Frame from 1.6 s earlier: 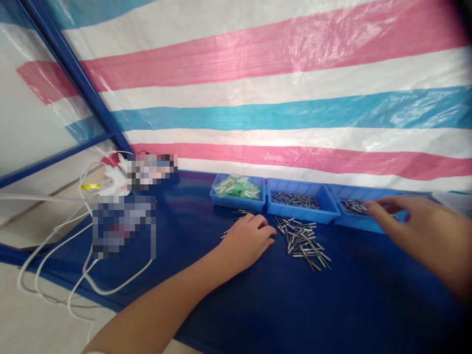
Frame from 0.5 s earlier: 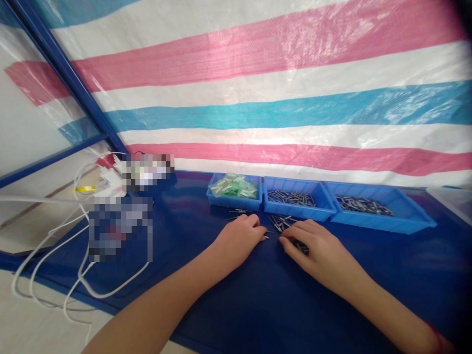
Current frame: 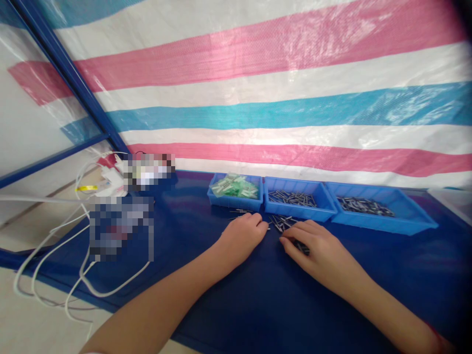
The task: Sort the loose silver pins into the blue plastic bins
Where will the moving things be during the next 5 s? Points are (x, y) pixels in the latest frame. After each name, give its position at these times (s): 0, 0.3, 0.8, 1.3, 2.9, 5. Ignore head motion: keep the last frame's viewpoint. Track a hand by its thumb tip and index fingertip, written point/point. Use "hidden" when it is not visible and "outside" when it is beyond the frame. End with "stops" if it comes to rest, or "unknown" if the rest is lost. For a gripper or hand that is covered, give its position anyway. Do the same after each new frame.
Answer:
silver pin: (268, 226) (278, 222) (286, 227) (287, 229) hidden hidden
left hand: (263, 231)/(265, 231) (271, 226)/(278, 220) (278, 226)/(285, 214) (293, 238)/(294, 236) (255, 231)/(255, 232) (270, 245)/(260, 225)
right hand: (284, 240)/(283, 245) (282, 240)/(279, 238) (293, 227)/(290, 231) (292, 231)/(291, 233) (367, 204)/(372, 209) unknown

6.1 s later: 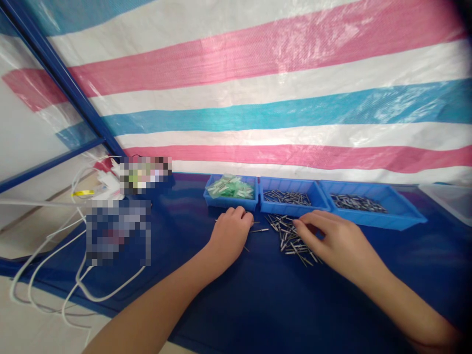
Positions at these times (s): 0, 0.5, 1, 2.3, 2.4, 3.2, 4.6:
silver pin: hidden hidden hidden hidden hidden (263, 229) (276, 225)
left hand: (253, 224)/(251, 225) (282, 236)/(280, 233) (289, 242)/(285, 241) (244, 230)/(244, 228) (242, 230)/(244, 228) (259, 226)/(270, 221) (282, 230)/(278, 227)
right hand: (296, 225)/(297, 230) (284, 230)/(280, 228) (283, 235)/(280, 234) unknown

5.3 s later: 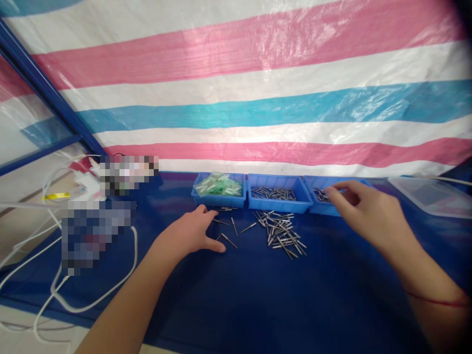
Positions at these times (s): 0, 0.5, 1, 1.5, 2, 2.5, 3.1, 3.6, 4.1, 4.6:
silver pin: hidden hidden (258, 230) (263, 228) (264, 229) (262, 218) hidden hidden hidden hidden
left hand: (224, 248)/(220, 214) (243, 231)/(246, 226) (262, 235)/(264, 227) (269, 233)/(270, 239) (272, 233)/(271, 234) (266, 226)/(261, 222) (264, 243)/(268, 239) (266, 231)/(268, 228) (273, 241)/(272, 232) (273, 237)/(272, 238)
right hand: (329, 194)/(329, 196) (287, 240)/(279, 227) (277, 230)/(273, 232) (268, 227)/(268, 228) (269, 228)/(264, 227) (272, 224)/(273, 240) (334, 191)/(336, 196) (277, 227)/(274, 222) (272, 228)/(269, 229) (270, 231)/(268, 232)

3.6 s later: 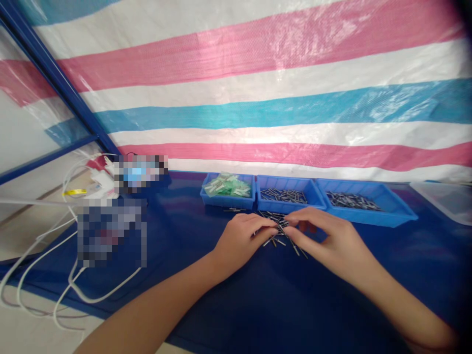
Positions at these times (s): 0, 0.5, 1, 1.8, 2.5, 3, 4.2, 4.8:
silver pin: (279, 227) (278, 232) (277, 231) (314, 194) hidden hidden hidden hidden
left hand: (278, 233)/(280, 230) (286, 243)/(284, 234) (286, 239)/(284, 240) (277, 239)/(276, 224) (272, 239)/(273, 237) (270, 224)/(270, 226) (279, 226)/(279, 227) (272, 255)/(271, 252)
right hand: (289, 229)/(287, 224) (285, 230)/(281, 231) (282, 233)/(280, 234) (331, 200)/(324, 207) (347, 194)/(351, 199) (291, 226)/(285, 223) (290, 225)/(291, 227) (352, 193)/(351, 184)

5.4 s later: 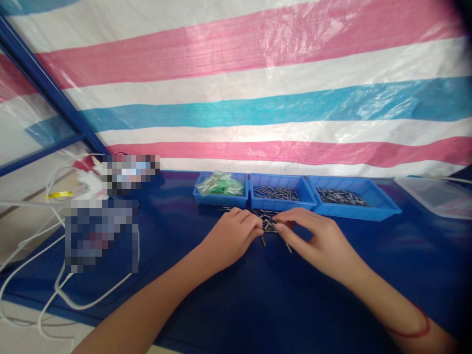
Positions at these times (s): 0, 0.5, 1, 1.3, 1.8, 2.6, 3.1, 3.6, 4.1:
silver pin: (267, 230) (267, 226) (270, 225) (266, 224) (331, 176) hidden hidden hidden hidden
left hand: (263, 234)/(260, 236) (274, 226)/(269, 232) (276, 231)/(276, 230) (272, 231)/(269, 227) (268, 236)/(271, 231) (266, 229)/(269, 220) (275, 234)/(272, 222) (272, 230)/(268, 221) (259, 230)/(256, 223)
right hand: (280, 228)/(274, 226) (272, 229)/(269, 229) (275, 227)/(274, 227) (276, 226)/(272, 226) (337, 186)/(332, 193) (275, 224)/(273, 223) (278, 228)/(275, 232) (280, 225)/(276, 230) (344, 189)/(343, 194)

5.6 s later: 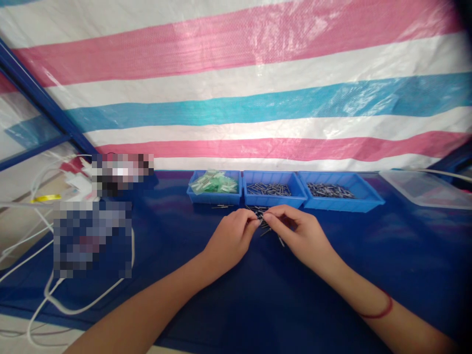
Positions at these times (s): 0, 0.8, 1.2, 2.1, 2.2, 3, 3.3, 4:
silver pin: (262, 218) (258, 221) (262, 206) hidden hidden hidden hidden hidden
silver pin: hidden hidden hidden hidden hidden (261, 218) (260, 220) (263, 204)
left hand: (257, 222)/(256, 225) (264, 225)/(262, 223) (260, 222)/(258, 214) (254, 226)/(252, 222) (255, 225)/(250, 223) (263, 223)/(262, 222) (267, 225)/(265, 226) (258, 219)/(255, 212)
right hand: (266, 217)/(263, 219) (268, 220)/(263, 220) (274, 213)/(271, 222) (298, 197)/(296, 200) (288, 203)/(286, 206) (267, 217)/(264, 219) (265, 220)/(264, 223) (275, 211)/(270, 219)

